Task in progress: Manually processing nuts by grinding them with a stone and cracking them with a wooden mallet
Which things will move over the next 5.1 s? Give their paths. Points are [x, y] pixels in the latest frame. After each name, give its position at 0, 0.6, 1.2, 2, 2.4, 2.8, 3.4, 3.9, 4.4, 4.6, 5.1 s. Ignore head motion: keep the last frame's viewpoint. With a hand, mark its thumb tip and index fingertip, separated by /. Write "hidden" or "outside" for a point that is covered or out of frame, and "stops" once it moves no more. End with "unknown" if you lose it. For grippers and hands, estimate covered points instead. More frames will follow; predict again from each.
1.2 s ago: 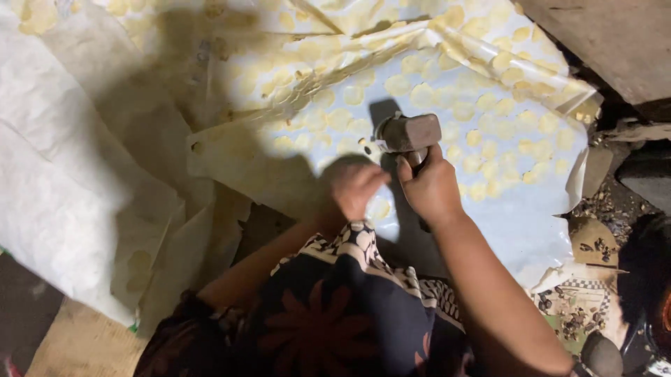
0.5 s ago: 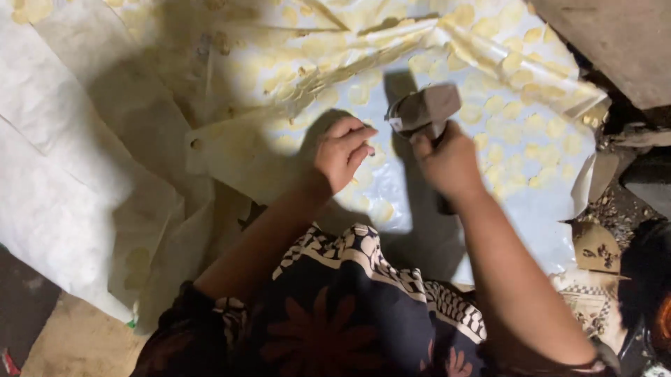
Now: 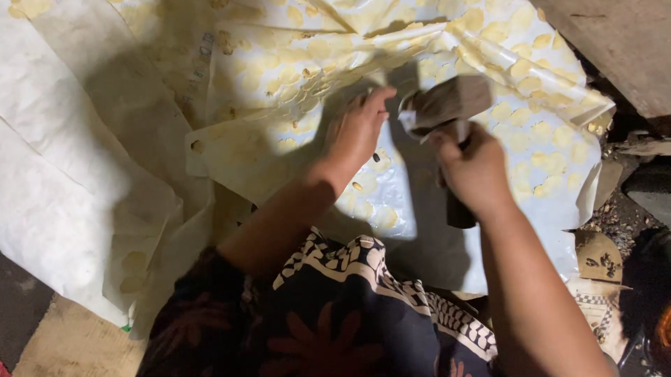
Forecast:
square-headed mallet: [451, 126] [420, 110] [477, 114] [415, 130] [460, 254] [468, 251] [482, 219] [513, 238] [506, 255] stops
plastic sheet with flattened yellow chips: [425, 162] [425, 162] [425, 162] [425, 162] [421, 168] [426, 168] [417, 137] [402, 124] stops
left hand: [385, 114]/[388, 98] [359, 182]/[360, 168] [390, 138]/[385, 119] [355, 129]/[365, 109] [352, 135]/[363, 112] [434, 173]/[427, 126] [431, 132]/[427, 87] [309, 252]/[323, 223] [397, 358]/[414, 305] outside/[486, 376] outside/[527, 356]
right hand: [439, 133]/[445, 141] [408, 127]/[428, 127] [460, 127]/[463, 140] [404, 151]/[422, 150] [454, 262]/[464, 267] [462, 262]/[471, 270] [483, 240]/[500, 239] [508, 280]/[566, 266] outside outside outside

